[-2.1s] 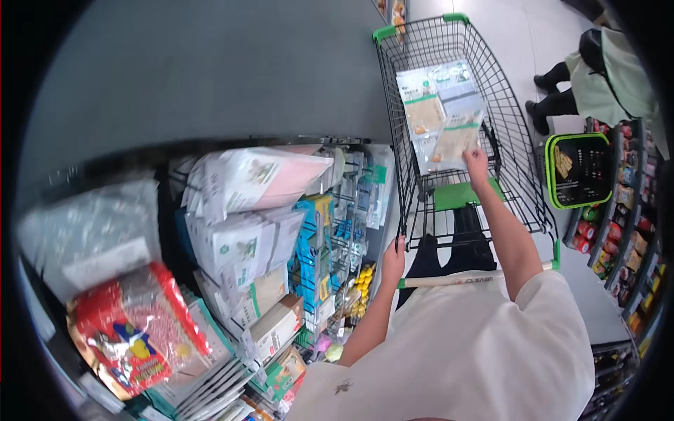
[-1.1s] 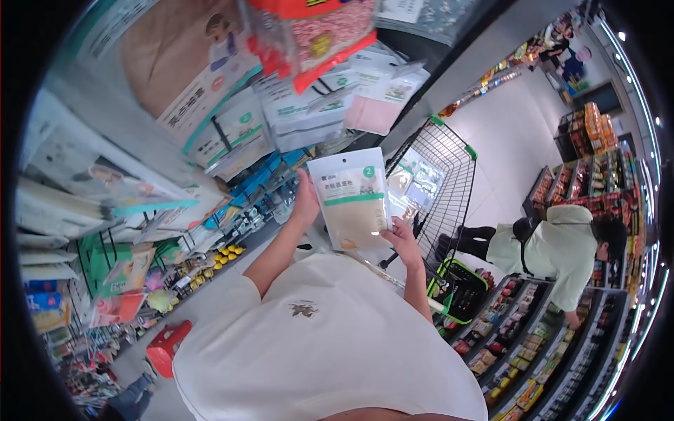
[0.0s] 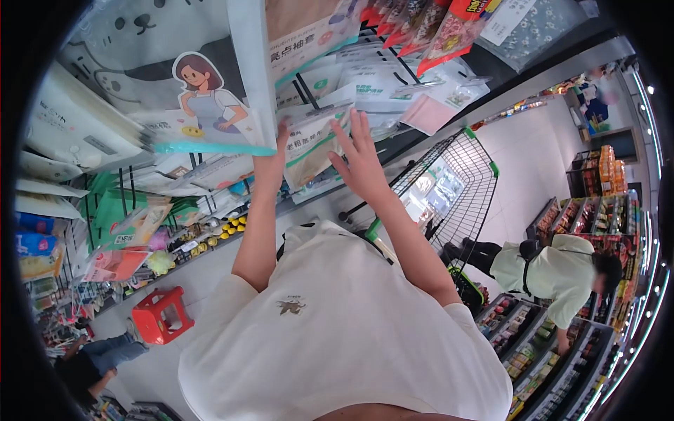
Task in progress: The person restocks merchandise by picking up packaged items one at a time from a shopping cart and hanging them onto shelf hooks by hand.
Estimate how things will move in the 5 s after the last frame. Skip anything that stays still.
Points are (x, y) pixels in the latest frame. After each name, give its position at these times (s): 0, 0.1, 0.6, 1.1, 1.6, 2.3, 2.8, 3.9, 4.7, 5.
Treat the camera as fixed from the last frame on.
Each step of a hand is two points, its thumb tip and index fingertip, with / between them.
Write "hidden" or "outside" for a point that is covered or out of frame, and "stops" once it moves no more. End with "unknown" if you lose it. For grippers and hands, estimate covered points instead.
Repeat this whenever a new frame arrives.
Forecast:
beige steamer cloth packet: (314, 148) (316, 148) (315, 150) (305, 139) (306, 107) (299, 101) stops
beige steamer cloth packet: (419, 189) (419, 189) (419, 189) (419, 189) (419, 189) (419, 189) (419, 189) (419, 189) (437, 173) (450, 191)
left hand: (284, 127)/(280, 117) (287, 127)/(282, 117) (284, 127)/(279, 119) (275, 117)/(272, 110) (278, 166)/(278, 165) (316, 192)/(312, 184) (384, 193)/(381, 185) (399, 203)/(395, 191) (398, 198)/(396, 185) (396, 197)/(399, 185)
right hand: (332, 154)/(334, 123) (327, 154)/(327, 123) (316, 154)/(313, 124) (309, 149)/(308, 122) (297, 134)/(289, 103) (386, 186)/(384, 173) (430, 249)/(432, 247) (421, 201)/(422, 207) (434, 189)/(434, 193) (450, 206)/(454, 206)

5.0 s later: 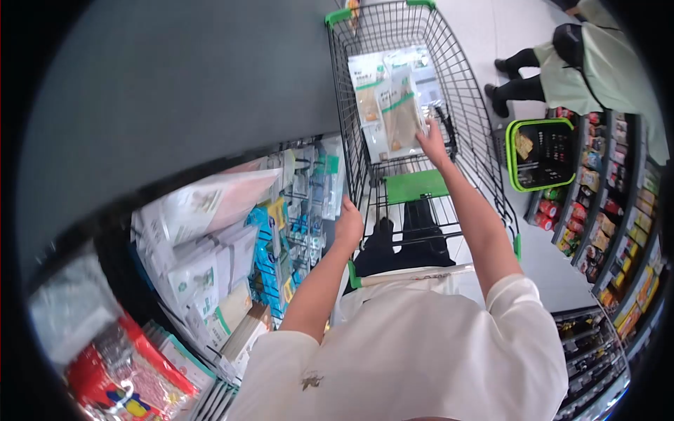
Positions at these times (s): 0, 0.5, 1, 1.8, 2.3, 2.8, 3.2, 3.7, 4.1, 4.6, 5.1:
beige steamer cloth packet: (400, 114) (402, 215) (299, 275) (250, 323) (247, 323) (247, 322) (241, 319) (215, 320) (215, 317) (227, 317) (227, 317)
left hand: (352, 216)/(343, 198) (360, 207)/(340, 189) (268, 310)/(274, 297) (248, 343)/(247, 334) (250, 345)/(250, 338) (243, 349)/(242, 340) (242, 350)/(241, 342) (270, 319)/(274, 311) (274, 321)/(274, 309) (294, 297)/(294, 286) (352, 241)/(347, 226)
right hand: (418, 132)/(424, 120) (432, 271)/(429, 252) (347, 298)/(344, 289) (257, 348)/(235, 356) (255, 348)/(235, 358) (251, 349)/(231, 359) (247, 350)/(232, 356) (235, 350)/(218, 356) (255, 340)/(238, 346) (450, 243)/(448, 233) (441, 233)/(439, 222)

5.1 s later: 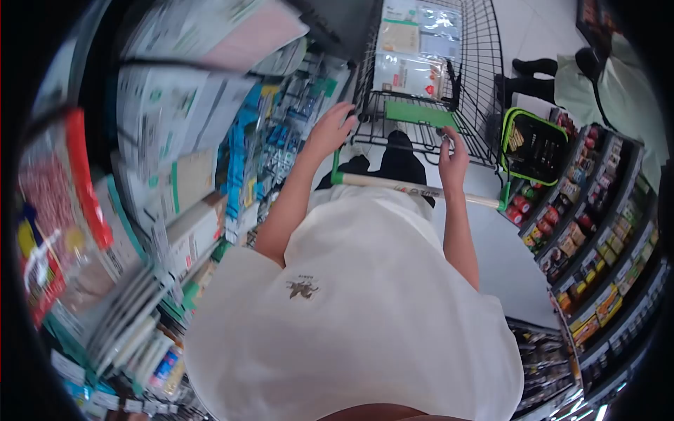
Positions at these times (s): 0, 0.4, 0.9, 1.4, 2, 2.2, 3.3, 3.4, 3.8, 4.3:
beige steamer cloth packet: (399, 29) (399, 29) (402, 26) (400, 22) (443, 65) (459, 80) (213, 209) (209, 209) (202, 202) (209, 199)
left hand: (355, 119)/(352, 106) (373, 81)/(358, 66) (369, 58)/(364, 57) (367, 58)/(360, 56) (371, 56)/(360, 49) (370, 65)/(360, 55) (185, 250)/(183, 235) (180, 250)/(178, 234) (172, 244)/(167, 230) (172, 241)/(168, 225)
right hand: (447, 141)/(447, 129) (446, 90)/(445, 86) (415, 51)/(422, 54) (410, 41)/(419, 42) (455, 91)/(458, 82) (472, 116)/(470, 105) (245, 191)/(249, 184) (240, 194)/(244, 188) (233, 192)/(238, 188) (233, 186)/(237, 181)

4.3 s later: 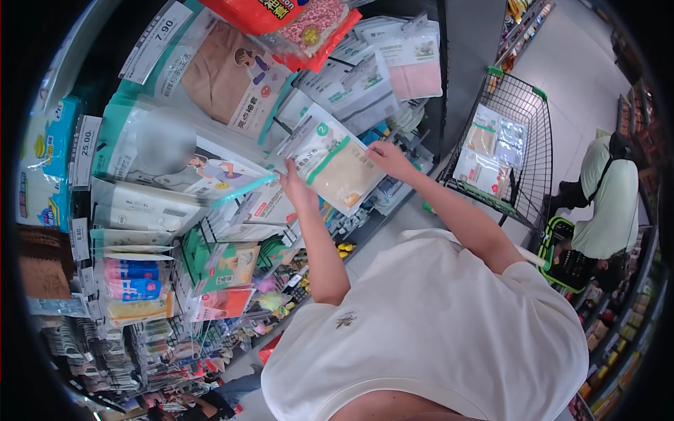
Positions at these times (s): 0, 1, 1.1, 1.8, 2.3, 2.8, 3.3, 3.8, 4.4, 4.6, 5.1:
beige steamer cloth packet: (332, 161) (329, 157) (328, 157) (309, 134) (313, 141) stops
beige steamer cloth packet: (483, 132) (483, 132) (483, 132) (483, 132) (483, 132) (483, 132) (483, 132) (482, 132) (484, 134) (491, 144) (523, 141)
left hand: (289, 159)/(289, 152) (284, 159)/(284, 152) (282, 157)/(283, 152) (311, 201)/(312, 195) (313, 149)/(304, 140) (428, 146)/(427, 143) (467, 142)/(462, 139) stops
right hand: (368, 154)/(369, 155) (367, 150)/(368, 152) (366, 149)/(368, 152) (417, 151)/(413, 145) (505, 204)/(506, 201) (502, 202)/(504, 201) (493, 183)/(494, 183) (484, 147)/(492, 154) (486, 145)/(489, 147) (495, 158)/(497, 159) (521, 169)/(526, 163)

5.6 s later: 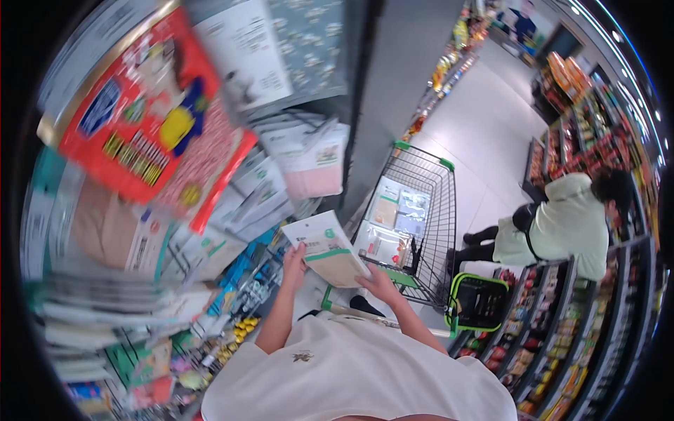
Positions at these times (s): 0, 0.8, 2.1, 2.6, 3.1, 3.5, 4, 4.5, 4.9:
beige steamer cloth packet: (327, 250) (239, 281) (231, 278) (220, 259) (203, 251) (207, 251) (207, 256) stops
left hand: (300, 244)/(305, 239) (202, 286)/(201, 276) (183, 280)/(180, 272) (211, 289)/(212, 290) (218, 276)/(216, 267) (240, 256)/(242, 249) (345, 255)/(340, 243) (366, 226)/(361, 226) (364, 226)/(359, 226)
right hand: (358, 279)/(363, 270) (275, 285)/(277, 282) (268, 282)/(270, 276) (277, 284)/(273, 267) (365, 272)/(365, 265) (372, 283)/(374, 284) (379, 274)/(380, 271) (406, 243)/(401, 244) (407, 226)/(395, 232)

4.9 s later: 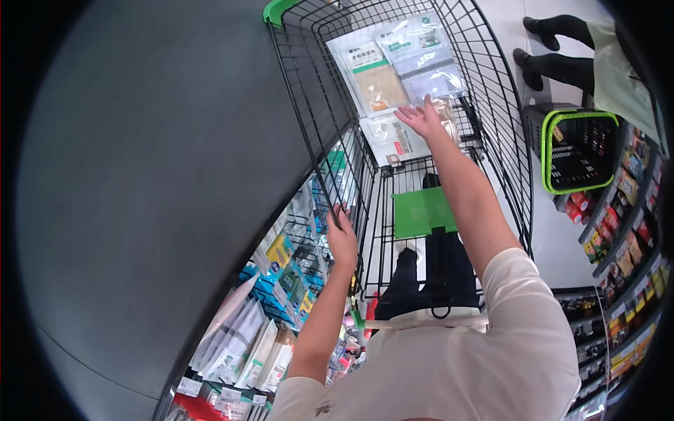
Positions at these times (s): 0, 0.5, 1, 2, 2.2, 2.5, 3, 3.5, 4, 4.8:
gray cloth packet: (421, 60) (422, 62) (434, 105) (388, 299) (341, 328) (297, 353) (262, 355) (251, 372) (242, 365) (236, 345)
gray cloth packet: hidden hidden (397, 89) (410, 132) (412, 140) stops
left hand: (343, 213)/(338, 206) (344, 214)/(339, 206) (343, 216)/(339, 209) (319, 300)/(332, 273) (304, 329)/(316, 313) (264, 371)/(266, 357) (251, 383)/(246, 371) (236, 387)/(233, 377) (237, 380)/(235, 369) (289, 332)/(290, 319)
right hand: (427, 95)/(416, 107) (433, 95)/(428, 98) (444, 142)/(442, 135) (434, 338)/(435, 342) (395, 351)/(396, 348) (349, 358)/(355, 350) (306, 354)/(313, 346) (301, 357)/(302, 343) (311, 344)/(306, 333) (395, 293)/(397, 280)

